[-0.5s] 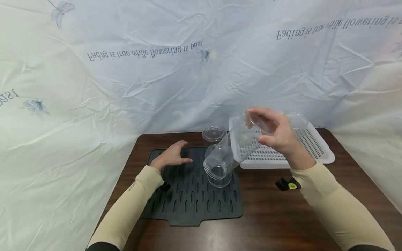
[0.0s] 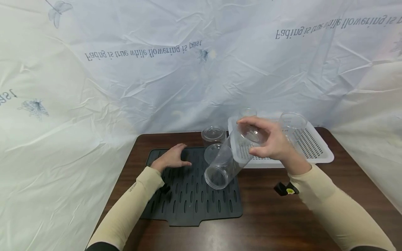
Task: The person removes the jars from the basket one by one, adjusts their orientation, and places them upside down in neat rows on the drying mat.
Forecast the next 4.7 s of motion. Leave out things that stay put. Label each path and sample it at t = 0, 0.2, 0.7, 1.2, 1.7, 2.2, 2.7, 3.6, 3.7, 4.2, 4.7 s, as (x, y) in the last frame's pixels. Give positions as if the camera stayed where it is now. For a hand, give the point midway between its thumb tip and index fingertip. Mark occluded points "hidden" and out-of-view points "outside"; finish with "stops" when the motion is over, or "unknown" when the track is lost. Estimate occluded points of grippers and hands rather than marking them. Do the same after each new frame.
tall clear plastic jar: (234, 155) (231, 160) (226, 170) (223, 175) (222, 179) (221, 184) stops
left hand: (190, 155) (189, 156) (188, 158) (187, 160) (187, 161) stops
right hand: (244, 138) (239, 144) (229, 157) (223, 163) (220, 170) (219, 176) (220, 178) (219, 179) (220, 179) (221, 178) (224, 172)

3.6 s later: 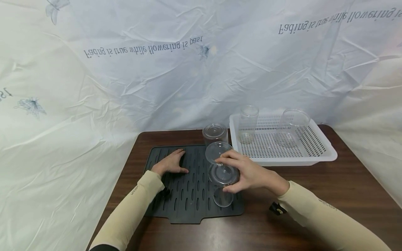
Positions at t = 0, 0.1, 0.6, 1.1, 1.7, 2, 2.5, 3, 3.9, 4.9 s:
right hand: (220, 178) (221, 178) (222, 177) (226, 171) (237, 147) (242, 137) (254, 121) (270, 109) (293, 104) (303, 109)

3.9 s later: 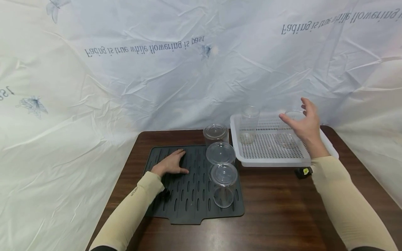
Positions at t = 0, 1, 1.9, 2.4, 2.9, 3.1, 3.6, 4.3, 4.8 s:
right hand: (295, 105) (305, 110) (306, 114) (301, 118) (294, 120) (292, 121) stops

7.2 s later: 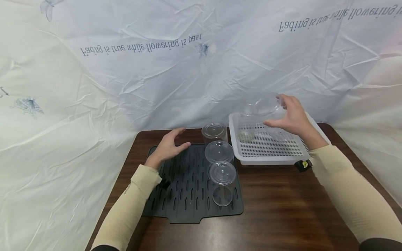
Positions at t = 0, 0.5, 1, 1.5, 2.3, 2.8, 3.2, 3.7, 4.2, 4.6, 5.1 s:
wide clear plastic jar: (274, 120) (266, 116) (254, 114) (243, 112) (220, 116) (217, 118) (217, 120) (217, 120) (218, 120) (221, 120) (226, 121)
left hand: (188, 136) (192, 131) (196, 126) (199, 122) (209, 118) stops
right hand: (272, 110) (264, 108) (253, 107) (243, 108) (225, 116) (221, 119) (219, 121) (217, 122) (217, 121) (220, 118) (235, 102)

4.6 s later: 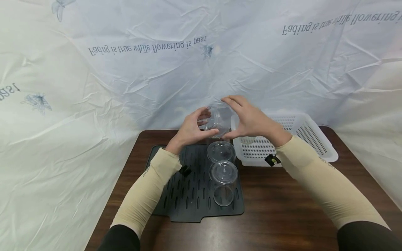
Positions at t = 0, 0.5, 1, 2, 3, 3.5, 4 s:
wide clear plastic jar: (224, 121) (228, 122) (230, 122) (228, 119) (230, 120) (231, 119) (233, 112)
left hand: (215, 118) (214, 118) (213, 117) (209, 115) (211, 116) (209, 115) (203, 116)
right hand: (223, 118) (238, 103) (249, 101) (249, 111) (249, 116) (250, 115) (254, 107)

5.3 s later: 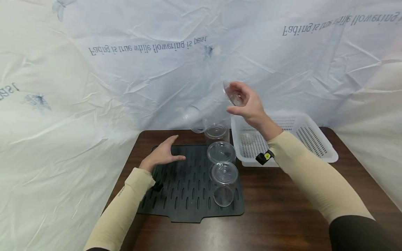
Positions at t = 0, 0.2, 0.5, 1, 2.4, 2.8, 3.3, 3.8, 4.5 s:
wide clear plastic jar: (215, 107) (209, 109) (204, 112) (197, 121) (194, 142) (195, 146) (196, 149) stops
left hand: (182, 147) (180, 150) (179, 155) (179, 163) unknown
right hand: (229, 94) (220, 95) (213, 98) (200, 108) (191, 130) (191, 135) (192, 139) stops

